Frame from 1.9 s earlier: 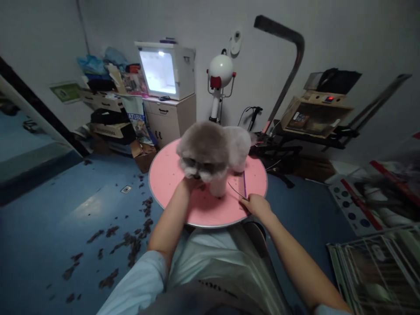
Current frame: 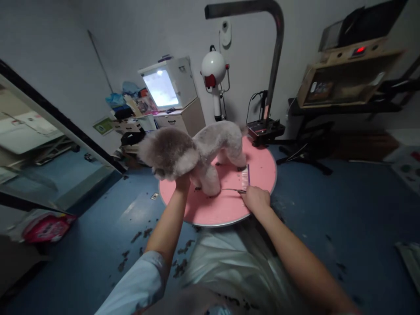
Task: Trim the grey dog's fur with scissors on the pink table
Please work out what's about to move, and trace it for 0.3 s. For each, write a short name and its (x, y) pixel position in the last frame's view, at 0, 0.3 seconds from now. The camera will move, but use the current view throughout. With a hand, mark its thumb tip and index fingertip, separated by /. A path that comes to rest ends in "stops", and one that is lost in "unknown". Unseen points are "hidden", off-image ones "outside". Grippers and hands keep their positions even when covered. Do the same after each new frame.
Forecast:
right hand: (240, 193)/(245, 197) (250, 193)/(253, 190)

